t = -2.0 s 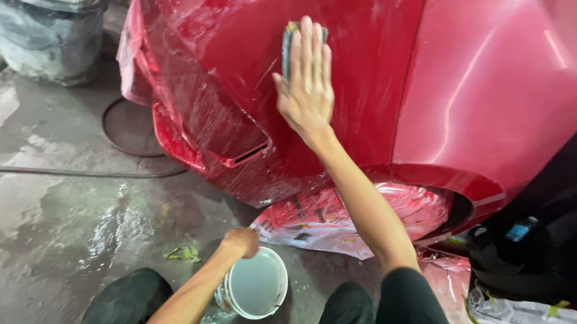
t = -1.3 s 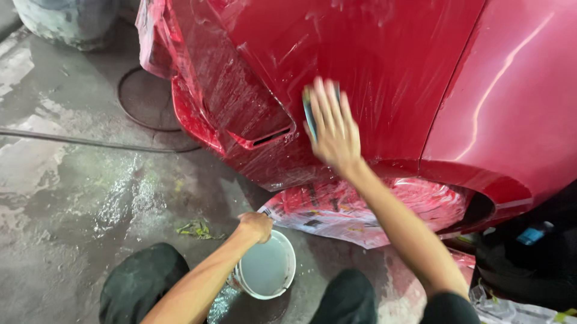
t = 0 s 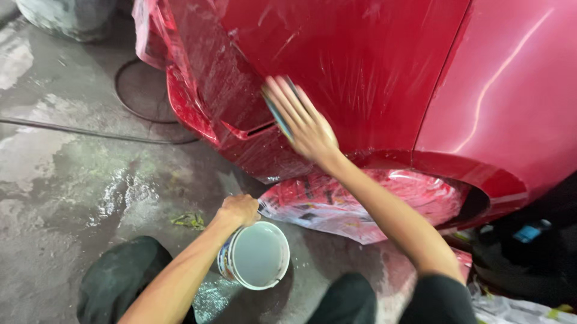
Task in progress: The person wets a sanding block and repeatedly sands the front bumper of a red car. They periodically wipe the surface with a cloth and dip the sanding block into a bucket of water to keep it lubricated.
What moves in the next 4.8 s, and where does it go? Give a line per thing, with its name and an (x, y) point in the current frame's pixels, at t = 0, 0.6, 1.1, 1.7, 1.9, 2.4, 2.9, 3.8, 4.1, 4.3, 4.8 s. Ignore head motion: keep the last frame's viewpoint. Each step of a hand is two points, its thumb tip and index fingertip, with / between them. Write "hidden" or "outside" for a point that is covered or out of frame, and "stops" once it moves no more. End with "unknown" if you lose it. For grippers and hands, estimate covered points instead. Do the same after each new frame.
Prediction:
grey and yellow sanding block: (281, 106) (329, 149) (360, 122) (403, 69) (396, 105) (400, 29) outside outside (284, 31) (284, 58) (272, 85)
left hand: (258, 220)/(249, 213) (257, 225)/(249, 218) (248, 226)/(240, 219) (243, 222)/(235, 216) (246, 225)/(238, 215) (245, 219)/(240, 210) (249, 215)/(245, 205) (253, 213)/(250, 206) (247, 215)/(246, 205) (251, 210)/(250, 203) (251, 216)/(247, 209)
right hand: (284, 130)/(274, 98) (323, 147)/(317, 116) (342, 121)/(362, 88) (375, 99)/(406, 62) (369, 107)/(406, 72) (368, 53)/(405, 5) (336, 38)/outside (287, 21)/outside (260, 59)/(274, 5) (275, 75)/(281, 27) (268, 104)/(262, 69)

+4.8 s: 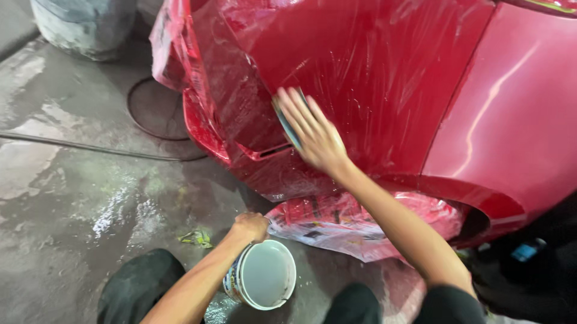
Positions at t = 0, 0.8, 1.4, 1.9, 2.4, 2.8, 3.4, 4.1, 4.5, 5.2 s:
grey and yellow sanding block: (290, 117) (357, 35) (380, 146) (397, 154) (389, 159) (359, 155) (287, 240) (281, 238) stops
purple cloth: hidden hidden hidden hidden hidden hidden hidden (240, 284) (255, 273) (260, 275)
left hand: (264, 238)/(260, 231) (260, 234)/(255, 227) (268, 244)/(260, 236) (265, 247)/(257, 237) (259, 257)/(252, 247) (261, 258)/(253, 248) (253, 287)/(243, 277) (259, 278)/(243, 260) (259, 282)/(265, 264) (254, 278)/(260, 260)
right hand: (286, 134)/(282, 103) (338, 69)/(363, 27) (360, 143)/(386, 110) (375, 149)/(404, 121) (369, 157)/(397, 129) (346, 160)/(373, 133) (287, 241)/(287, 227) (281, 237)/(277, 240) stops

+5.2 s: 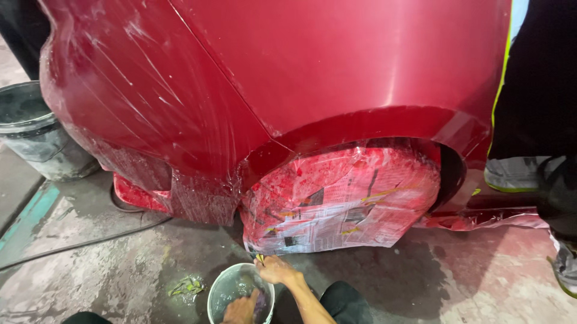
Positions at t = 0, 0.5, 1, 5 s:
grey and yellow sanding block: (259, 259) (279, 246) (274, 251) (272, 274)
purple cloth: (259, 304) (227, 225) (199, 18) hidden
left hand: (252, 310)/(256, 288) (230, 228)/(226, 216) (208, 31)/outside unknown
right hand: (255, 260)/(262, 265) (273, 248)/(278, 253) (269, 248)/(277, 253) (270, 273)/(280, 276)

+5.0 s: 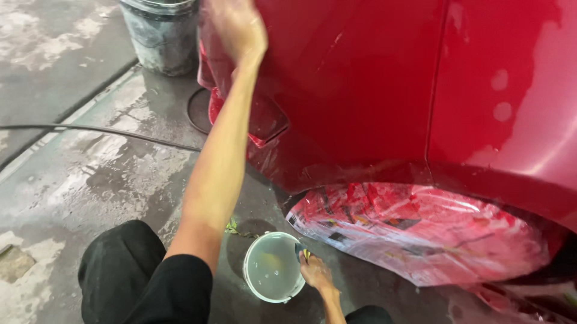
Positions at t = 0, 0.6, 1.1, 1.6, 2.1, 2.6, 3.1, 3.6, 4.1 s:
grey and yellow sanding block: (302, 253) (301, 252) (300, 248) (304, 253) (303, 249) (308, 249) (316, 245) (321, 245) (317, 237)
purple cloth: hidden (300, 84) (366, 152) (406, 117) (311, 116) (303, 88) (294, 58) (308, 162) (284, 259)
right hand: (302, 252)/(306, 258) (300, 253)/(305, 258) (301, 248)/(304, 255) (304, 251)/(306, 259) (305, 248)/(306, 257) (310, 249)/(310, 259) (319, 245)/(319, 259) (320, 240)/(320, 251) (321, 235)/(321, 246)

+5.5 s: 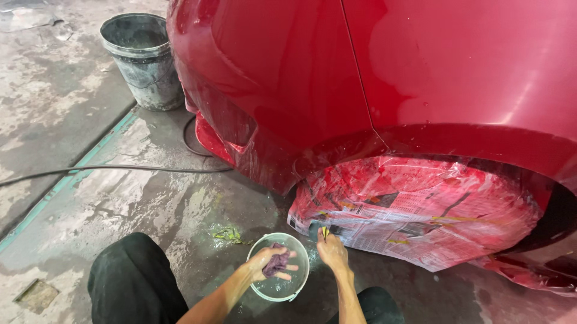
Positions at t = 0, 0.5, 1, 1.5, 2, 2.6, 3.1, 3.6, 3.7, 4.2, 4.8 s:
grey and yellow sanding block: (318, 232) (322, 232) (323, 233) (323, 233) (323, 232) (323, 231) (292, 258) (291, 283) (290, 286) (284, 303) (331, 245)
purple cloth: (276, 261) (280, 262) (281, 262) (277, 263) (272, 266) (271, 270) (260, 239) (263, 219) (266, 222) (284, 243) (279, 229)
left hand: (285, 247)/(291, 246) (288, 240)/(285, 256) (295, 262)/(292, 258) (287, 255)/(292, 247) (275, 241)/(275, 258) (276, 252)/(276, 261) (274, 218)/(265, 236) (273, 213)/(266, 225) (275, 218)/(267, 228) (290, 241)/(282, 244) (286, 227)/(279, 231)
right hand: (321, 229)/(323, 238) (325, 229)/(326, 239) (325, 230)/(327, 239) (325, 231)/(327, 241) (324, 231)/(325, 241) (332, 227)/(317, 221) (296, 262)/(290, 257) (283, 290)/(289, 287) (280, 291)/(288, 287) (288, 300)/(294, 296) (330, 245)/(327, 249)

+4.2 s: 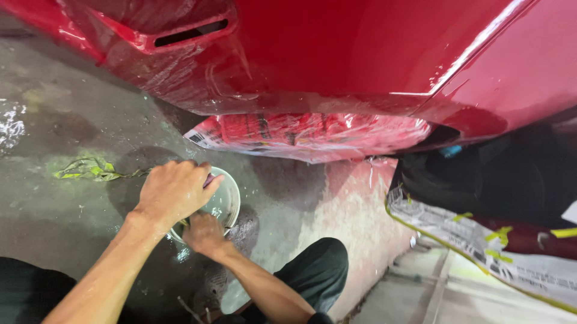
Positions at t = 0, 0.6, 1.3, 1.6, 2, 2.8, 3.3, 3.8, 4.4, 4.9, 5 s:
grey and yellow sanding block: (185, 225) (280, 184) (444, 87) (458, 93) (446, 92) (436, 74) (432, 68) (512, 53) (489, 58) (423, 68) (471, 72)
purple cloth: (207, 181) (189, 157) (154, 150) (150, 153) (143, 155) (155, 147) (144, 134) (152, 137) (144, 139) (150, 136) (150, 139)
left hand: (220, 179)/(201, 180) (203, 157)/(187, 158) (176, 151)/(152, 153) (171, 154)/(148, 154) (163, 156)/(137, 159) (177, 150)/(153, 150) (166, 138)/(141, 138) (174, 138)/(148, 140) (166, 140)/(141, 140) (172, 141)/(150, 139) (172, 141)/(148, 140)
right hand: (191, 223)/(195, 214) (280, 184)/(274, 188) (397, 84)/(445, 87) (416, 87)/(459, 90) (414, 84)/(461, 93) (398, 71)/(466, 68) (421, 63)/(489, 67) (445, 53)/(516, 53) (426, 55)/(492, 55) (419, 58)/(482, 64) (428, 65)/(489, 72)

